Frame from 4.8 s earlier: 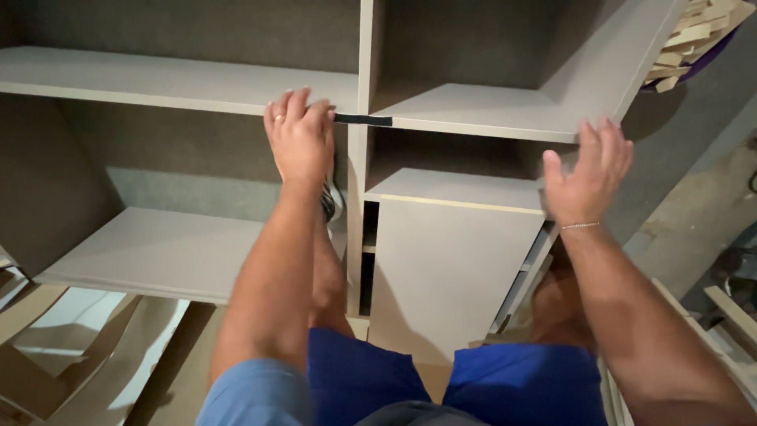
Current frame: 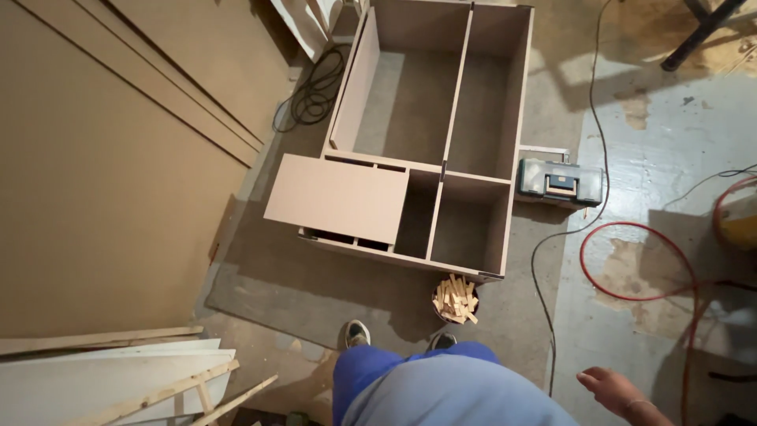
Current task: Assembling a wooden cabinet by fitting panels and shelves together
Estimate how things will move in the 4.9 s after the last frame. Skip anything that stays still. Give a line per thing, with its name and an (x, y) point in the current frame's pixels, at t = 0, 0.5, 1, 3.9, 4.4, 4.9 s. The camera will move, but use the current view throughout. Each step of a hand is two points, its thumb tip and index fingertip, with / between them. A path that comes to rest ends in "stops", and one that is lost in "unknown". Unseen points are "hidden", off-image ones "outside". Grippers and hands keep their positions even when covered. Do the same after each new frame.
right hand: (578, 375)/(579, 379) (539, 361)/(541, 364) (467, 377)/(470, 382) (374, 286)/(383, 296) (379, 287)/(388, 296) (361, 269)/(368, 273)

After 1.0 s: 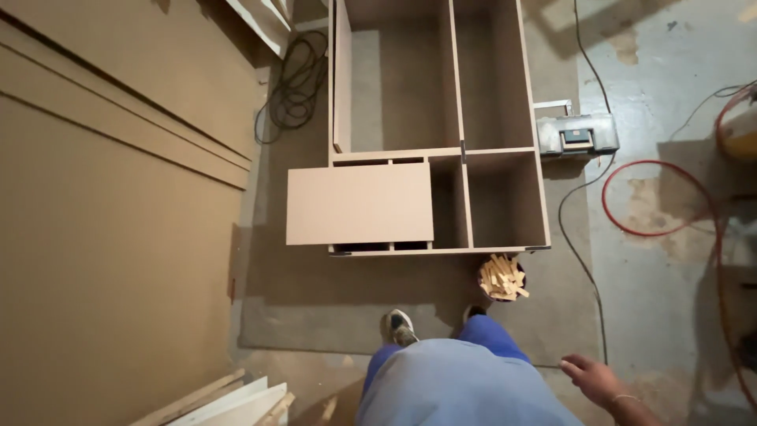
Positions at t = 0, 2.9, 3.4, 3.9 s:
right hand: (562, 363)/(562, 365) (443, 296)/(451, 302) (449, 296)/(456, 301) (409, 275)/(415, 277)

